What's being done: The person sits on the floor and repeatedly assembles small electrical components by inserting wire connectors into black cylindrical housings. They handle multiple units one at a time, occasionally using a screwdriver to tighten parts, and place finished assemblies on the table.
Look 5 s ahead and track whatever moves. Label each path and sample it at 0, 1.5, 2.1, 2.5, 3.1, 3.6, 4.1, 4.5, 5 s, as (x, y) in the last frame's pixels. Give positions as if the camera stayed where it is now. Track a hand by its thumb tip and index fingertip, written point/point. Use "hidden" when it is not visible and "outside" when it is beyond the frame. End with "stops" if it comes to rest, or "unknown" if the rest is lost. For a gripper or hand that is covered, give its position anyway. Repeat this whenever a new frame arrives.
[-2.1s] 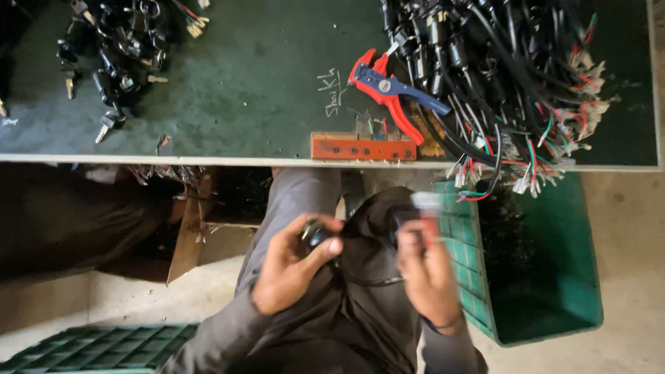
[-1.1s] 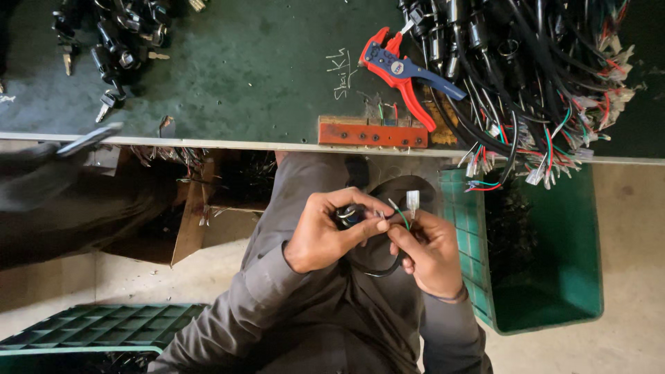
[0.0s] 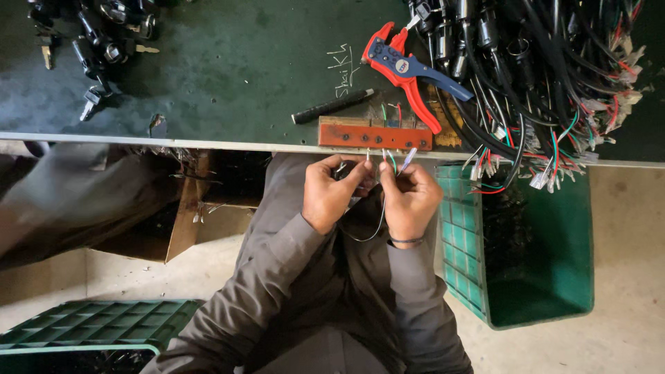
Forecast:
black ignition lock with cable: (345, 173) (355, 170) (355, 168) (357, 169) (376, 229) (377, 242) (363, 218) (370, 222) (356, 204)
pair of black-headed keys: hidden hidden hidden hidden hidden (394, 245) (457, 249) (430, 244) (432, 287)
left hand: (367, 164)/(369, 164) (379, 159)/(382, 167) (377, 161)/(378, 170) (378, 160)/(380, 169) (379, 251)/(396, 227) (362, 260)/(374, 243) (359, 232)/(376, 208) (365, 235)/(388, 210) (352, 216)/(371, 192)
right hand: (384, 163)/(390, 173) (414, 164)/(408, 163) (404, 156)/(399, 172) (384, 170)/(377, 176) (396, 210)/(388, 222) (387, 258)/(396, 247) (441, 243)/(448, 233) (408, 237)/(411, 228) (416, 289)/(424, 280)

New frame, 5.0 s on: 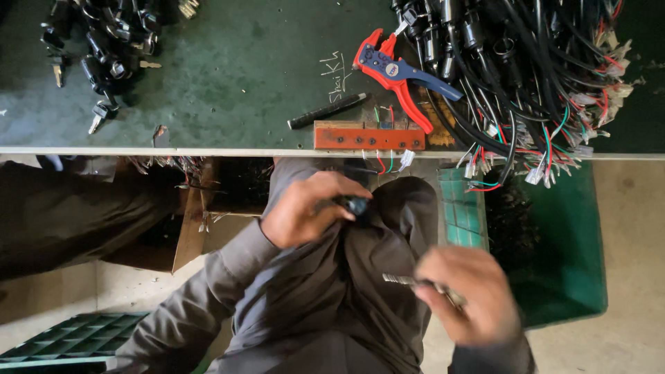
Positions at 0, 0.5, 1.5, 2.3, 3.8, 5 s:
black ignition lock with cable: (352, 205) (359, 217) (364, 219) (362, 273) hidden hidden
pair of black-headed keys: (426, 285) (403, 244) (408, 244) (389, 269) hidden hidden
left hand: (348, 217)/(366, 193) (357, 229)/(373, 209) (354, 231)/(380, 211) (345, 282)/(361, 246) unknown
right hand: (410, 287)/(419, 278) (389, 241)/(405, 239) (397, 244)/(415, 245) (397, 252)/(381, 270) (399, 250)/(401, 249) (398, 235)/(388, 228)

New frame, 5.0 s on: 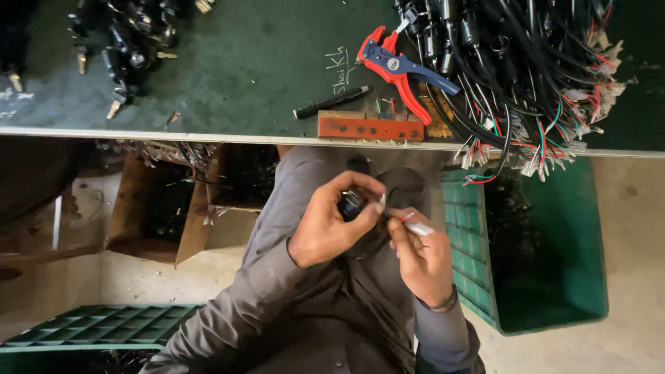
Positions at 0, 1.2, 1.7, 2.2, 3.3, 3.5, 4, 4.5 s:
black ignition lock with cable: (351, 205) (335, 166) (347, 171) (349, 168) stops
left hand: (376, 208)/(376, 197) (360, 157)/(362, 161) (369, 154)/(374, 163) (374, 158)/(376, 169) (372, 154)/(375, 164) (371, 154)/(374, 164) (373, 155)/(375, 165) (370, 152)/(369, 158)
right hand: (393, 223)/(383, 217) (375, 160)/(379, 163) (389, 155)/(394, 153) (390, 157)/(398, 160) (403, 153)/(405, 155) (403, 152)/(404, 154) (402, 151)/(405, 155) (378, 166)/(371, 168)

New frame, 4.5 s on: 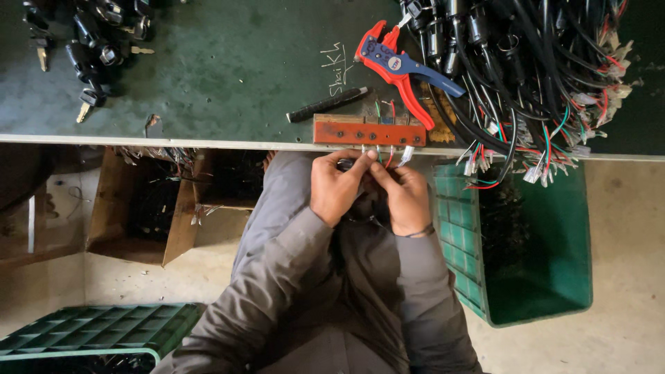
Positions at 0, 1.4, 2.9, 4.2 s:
black ignition lock with cable: (347, 166) (356, 212) (372, 232) (379, 251)
pair of black-headed keys: hidden (444, 240) (424, 243) (409, 272)
left hand: (370, 154)/(368, 159) (353, 228)/(367, 205) (368, 246)/(381, 219) (364, 264)/(387, 241)
right hand: (378, 167)/(370, 168) (420, 247)/(422, 240) (403, 230)/(411, 225) (401, 254)/(394, 269)

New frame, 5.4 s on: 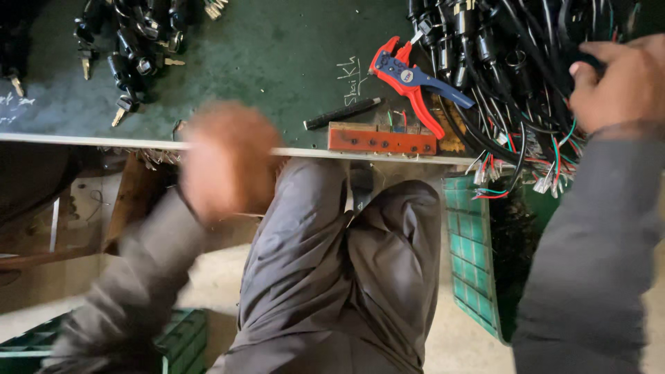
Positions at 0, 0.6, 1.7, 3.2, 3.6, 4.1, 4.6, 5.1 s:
black ignition lock with cable: hidden (126, 37) (323, 200) (356, 218) (358, 222) (358, 230) (343, 177) (344, 176)
left hand: (258, 167)/(263, 157) outside (355, 223)/(347, 195) (385, 226)/(389, 217) (395, 240)/(390, 225) (389, 237)/(389, 234) (374, 175)/(373, 173) (369, 169)/(369, 171)
right hand: (593, 72)/(594, 56) (351, 255)/(344, 251) (473, 212)/(450, 227) (400, 233)/(403, 219) (400, 267)/(403, 248) (395, 245)/(391, 243) (391, 176)/(398, 181) (399, 173)/(393, 169)

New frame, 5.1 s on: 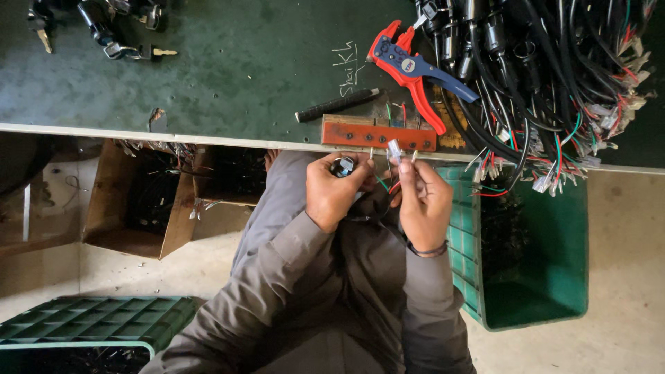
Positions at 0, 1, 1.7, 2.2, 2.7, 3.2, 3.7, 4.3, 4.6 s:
black ignition lock with cable: (344, 167) (352, 170) (355, 167) (353, 167) (367, 286) (385, 244) (388, 242) (375, 238) (377, 237)
pair of black-headed keys: hidden hidden hidden hidden (400, 321) (404, 244) (403, 243) (435, 276) (460, 242)
left hand: (370, 161)/(370, 162) (381, 164)/(381, 175) (382, 161)/(380, 173) (382, 161)/(380, 169) (377, 299)/(417, 276) (376, 257)/(385, 242) (372, 262)/(394, 242) (370, 262)/(390, 239) (376, 253)/(391, 226)
right hand: (402, 166)/(395, 162) (397, 156)/(404, 159) (415, 162)/(418, 159) (390, 171)/(379, 173) (391, 158)/(382, 159) (398, 255)/(398, 245) (388, 263)/(387, 244) (423, 284)/(430, 268) (450, 248)/(458, 235)

